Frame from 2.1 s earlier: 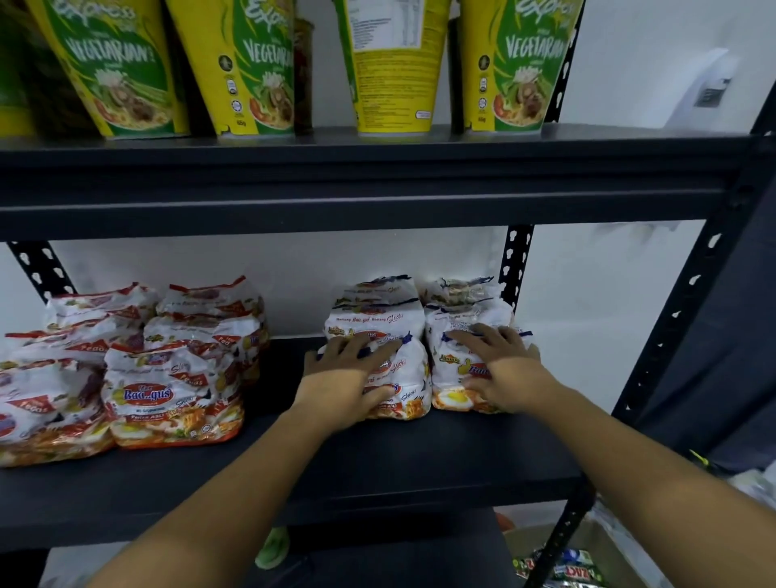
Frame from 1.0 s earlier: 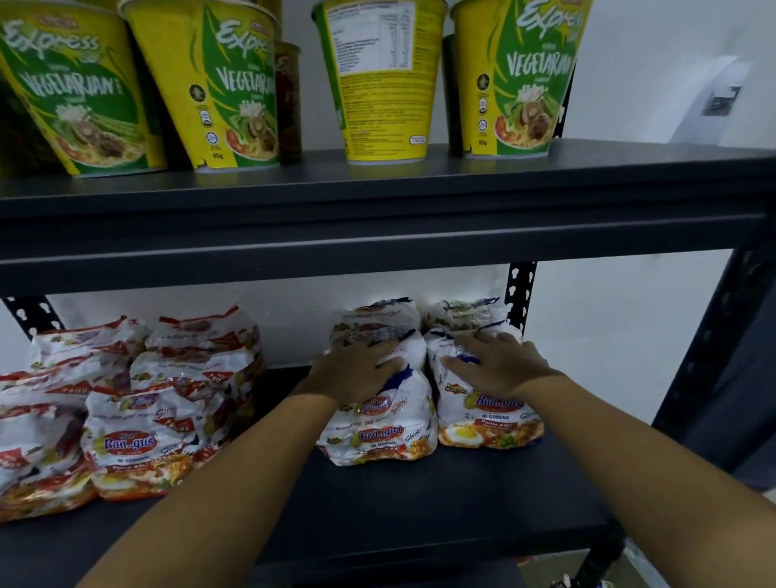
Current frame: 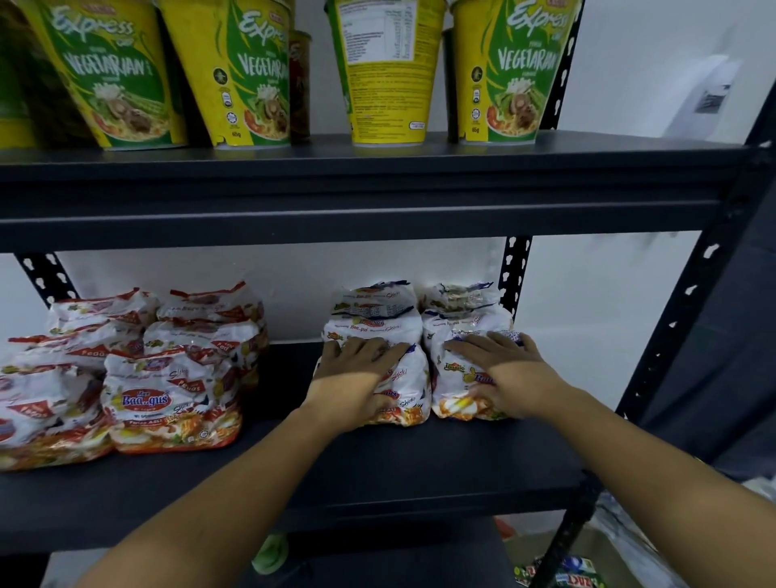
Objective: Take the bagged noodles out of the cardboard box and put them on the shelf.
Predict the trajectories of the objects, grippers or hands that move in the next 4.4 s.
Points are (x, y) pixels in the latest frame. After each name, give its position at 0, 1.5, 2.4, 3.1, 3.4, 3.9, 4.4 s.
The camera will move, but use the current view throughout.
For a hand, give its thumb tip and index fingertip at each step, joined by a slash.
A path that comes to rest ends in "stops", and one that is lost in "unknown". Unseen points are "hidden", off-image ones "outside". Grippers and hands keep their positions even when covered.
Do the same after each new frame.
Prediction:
white noodle bag with blue trim: (383, 384) (378, 388) (368, 389) (378, 381) stops
left hand: (397, 398)/(401, 339) (353, 401)/(334, 350) (340, 401)/(321, 361) (261, 492)/(258, 454) (180, 511)/(181, 476) (39, 514)/(47, 486) (38, 449)/(34, 363)
right hand: (468, 384)/(449, 336) (437, 399)/(434, 347) (388, 395)/(386, 343) (291, 502)/(295, 456) (213, 513)/(232, 460) (167, 479)/(209, 428) (108, 426)/(123, 356)

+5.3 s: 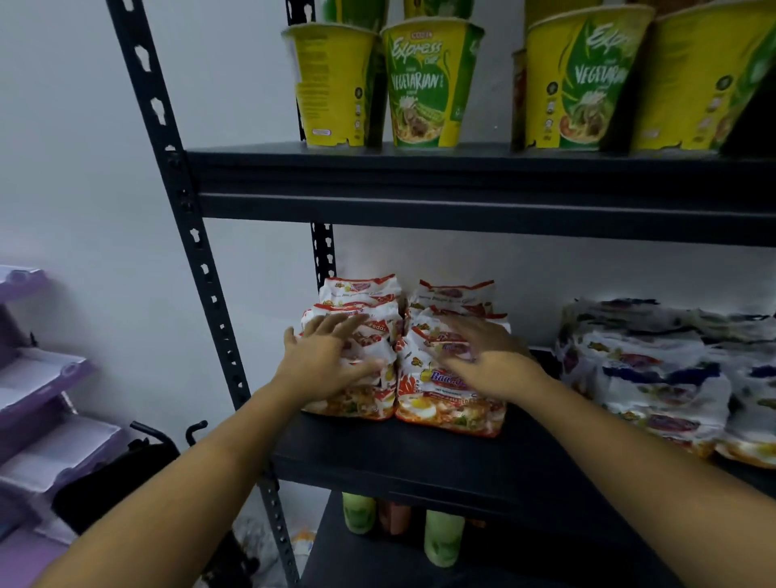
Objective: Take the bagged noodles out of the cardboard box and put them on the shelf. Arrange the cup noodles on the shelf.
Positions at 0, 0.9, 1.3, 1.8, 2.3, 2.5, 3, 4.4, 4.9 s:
white noodle bag with red trim: (350, 377) (352, 380) (352, 380) (352, 380) (345, 375) (348, 371) (350, 367) (341, 351) (341, 351)
white noodle bag with red trim: (451, 386) (454, 390) (454, 390) (454, 390) (447, 382) (449, 378) (447, 377) (450, 355) (450, 355)
left hand: (382, 359)/(365, 309) (380, 295)/(364, 275) (388, 300)/(380, 287) (378, 293)/(377, 281) (377, 406)/(367, 334) (376, 401)/(372, 329) (376, 395)/(374, 330) (439, 454)/(411, 420) (445, 382)/(430, 353)
right hand: (431, 349)/(442, 312) (441, 300)/(445, 286) (444, 298)/(447, 288) (435, 311)/(440, 295) (421, 412)/(429, 344) (425, 407)/(429, 343) (425, 402)/(432, 342) (490, 466)/(508, 432) (493, 388)/(480, 351)

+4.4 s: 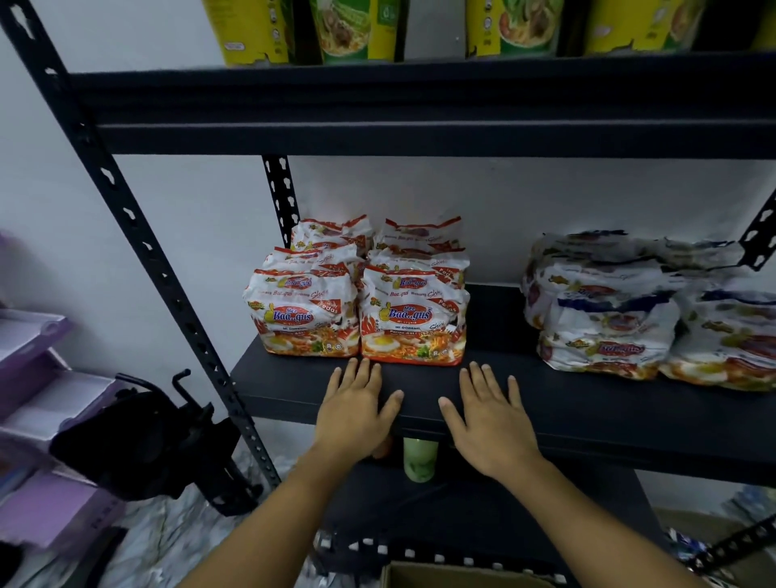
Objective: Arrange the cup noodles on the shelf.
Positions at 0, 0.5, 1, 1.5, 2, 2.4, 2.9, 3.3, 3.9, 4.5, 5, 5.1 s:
yellow-green noodle cup: (249, 32) (249, 32) (249, 32) (249, 32) (249, 32) (249, 32) (262, 4) (259, 3) (256, 5) (250, 2) outside outside
yellow-green noodle cup: (358, 30) (358, 30) (358, 30) (358, 30) (358, 30) (358, 30) outside outside outside stops
left hand: (398, 388)/(375, 359) (385, 320)/(376, 293) (305, 124)/(307, 102) outside (228, 32)/(235, 73) outside outside outside (264, 19)/outside (248, 19)/outside stops
right hand: (445, 396)/(467, 365) (430, 324)/(423, 288) (361, 126)/(352, 101) outside (325, 34)/(361, 56) outside outside outside (317, 34)/(375, 33) (323, 28)/(375, 59) (323, 28)/(378, 56) (321, 26)/(376, 52)

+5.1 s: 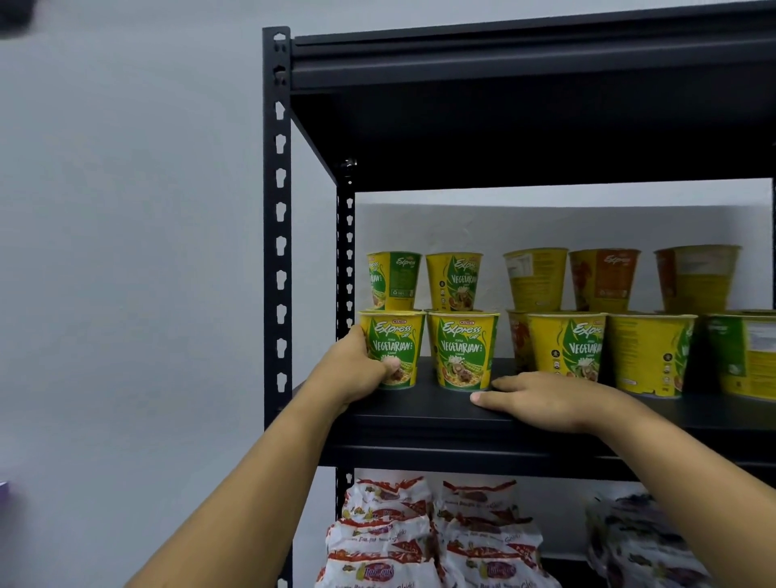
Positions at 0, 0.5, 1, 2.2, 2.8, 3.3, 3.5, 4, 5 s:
left hand: (398, 361)/(384, 339) (420, 386)/(406, 390) (433, 395)/(433, 393) (434, 394)/(435, 396) (440, 395)/(444, 396) (574, 402)/(566, 406) (606, 396)/(583, 406) (601, 383)/(586, 387) (593, 362)/(540, 333)
right hand: (470, 387)/(484, 386) (469, 391)/(490, 388) (454, 372)/(496, 347) (453, 366)/(477, 350) (499, 397)/(503, 381) (619, 402)/(611, 402) (654, 398)/(645, 401) (665, 400)/(639, 408) (672, 399)/(636, 399)

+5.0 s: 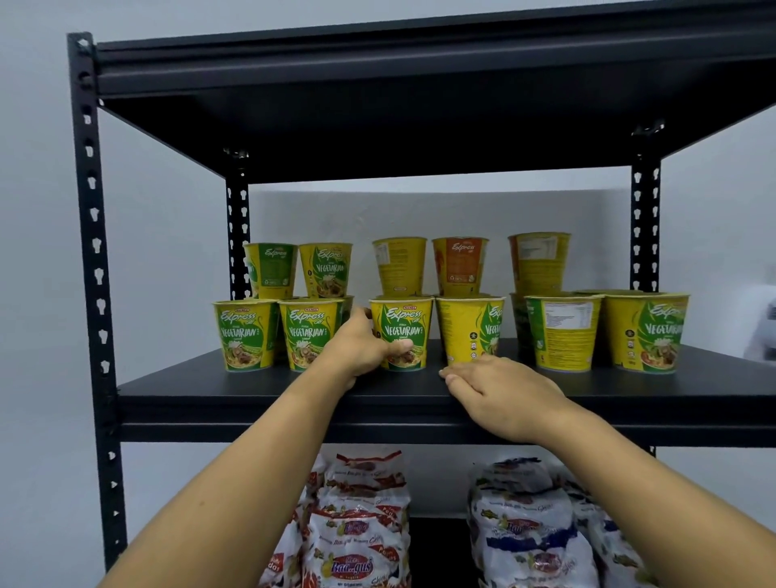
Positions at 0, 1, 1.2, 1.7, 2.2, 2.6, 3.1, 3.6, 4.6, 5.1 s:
left hand: (411, 342)/(379, 318) (436, 366)/(434, 357) (453, 371)/(452, 363) (457, 374)/(455, 375) (457, 375)/(456, 372) (457, 377)/(455, 376) (457, 376)/(455, 373) (457, 377)/(455, 373) (462, 377)/(461, 374) (465, 380)/(465, 378)
right hand: (451, 373)/(441, 374) (451, 374)/(452, 382) (475, 375)/(477, 373) (491, 374)/(493, 376) (472, 349)/(504, 321) (463, 354)/(490, 324) (469, 360)/(491, 324) (467, 361)/(494, 322) (485, 364)/(492, 349) (532, 379)/(530, 370)

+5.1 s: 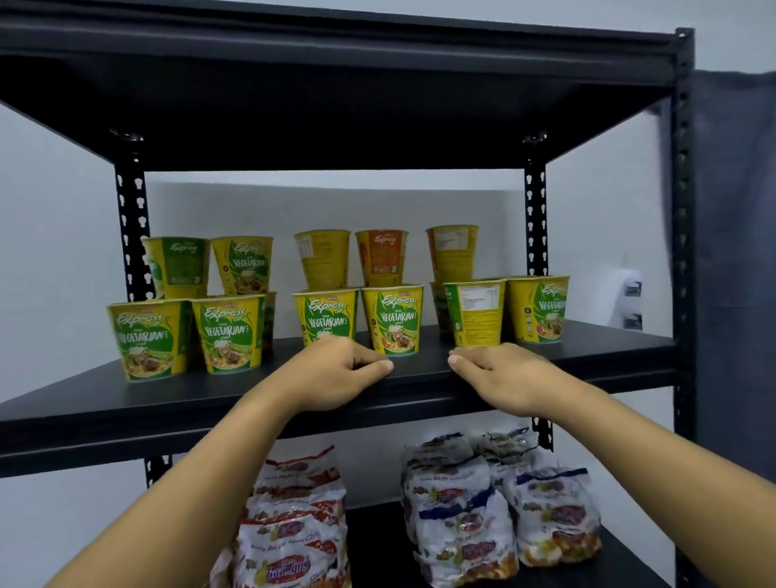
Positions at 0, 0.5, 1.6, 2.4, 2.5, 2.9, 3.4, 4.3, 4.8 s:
yellow-green noodle cup: (475, 314) (475, 314) (495, 311) (484, 313) (482, 314) (486, 313) (490, 311) stops
left hand: (392, 362)/(392, 361) (426, 361)/(423, 360) (505, 317)/(444, 310) (489, 314)/(441, 297) (483, 316)/(437, 296) (492, 315)/(446, 297) (506, 315)/(454, 297) (494, 319)/(469, 302) (491, 319)/(471, 303)
right hand: (450, 355)/(449, 349) (518, 348)/(517, 354) (559, 337)/(547, 333) (558, 337)/(552, 339) (559, 337)/(551, 338) stops

